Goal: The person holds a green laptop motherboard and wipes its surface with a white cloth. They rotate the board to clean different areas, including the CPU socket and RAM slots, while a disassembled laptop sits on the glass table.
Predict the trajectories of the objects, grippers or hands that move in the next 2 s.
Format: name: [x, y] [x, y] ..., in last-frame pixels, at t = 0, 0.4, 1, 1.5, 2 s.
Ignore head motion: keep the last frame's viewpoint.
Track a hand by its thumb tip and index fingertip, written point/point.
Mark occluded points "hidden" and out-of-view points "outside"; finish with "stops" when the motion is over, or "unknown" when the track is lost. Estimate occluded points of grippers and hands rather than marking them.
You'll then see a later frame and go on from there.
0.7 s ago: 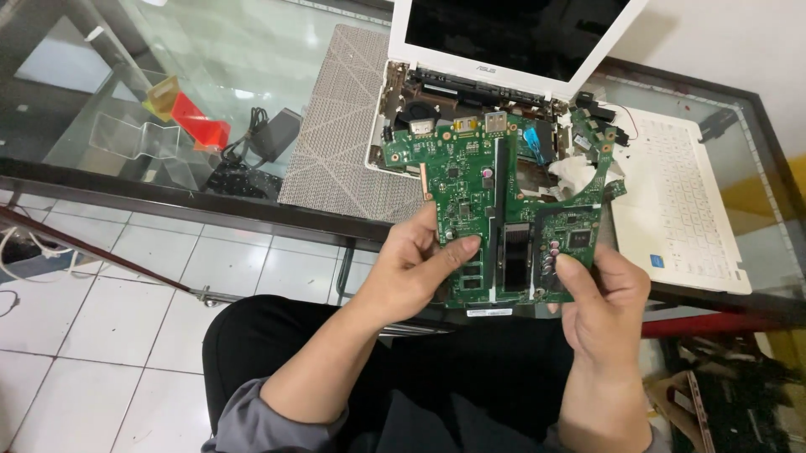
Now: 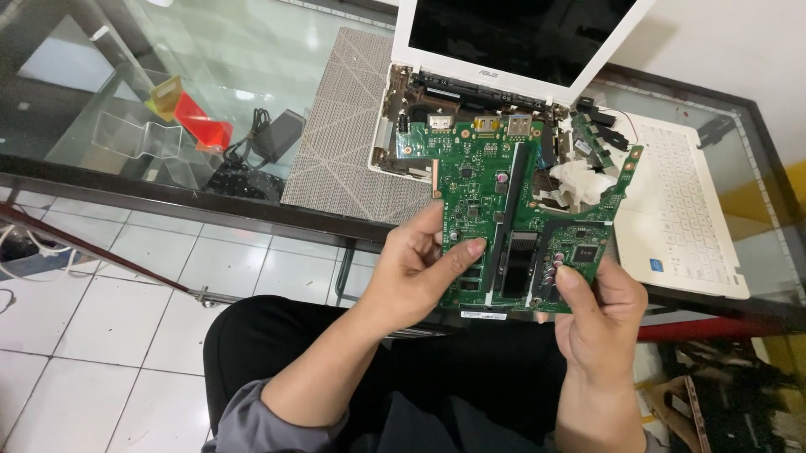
green laptop motherboard: [516, 216] [520, 220] [515, 221] [501, 228] [535, 211]
left hand: [478, 244]/[429, 255] [482, 248]/[436, 258] [501, 261]/[470, 240] [494, 246]/[479, 208] [497, 250]/[507, 224]
right hand: [562, 273]/[568, 244] [564, 275]/[563, 252] [560, 278]/[556, 273] [545, 287]/[547, 269] [572, 273]/[568, 261]

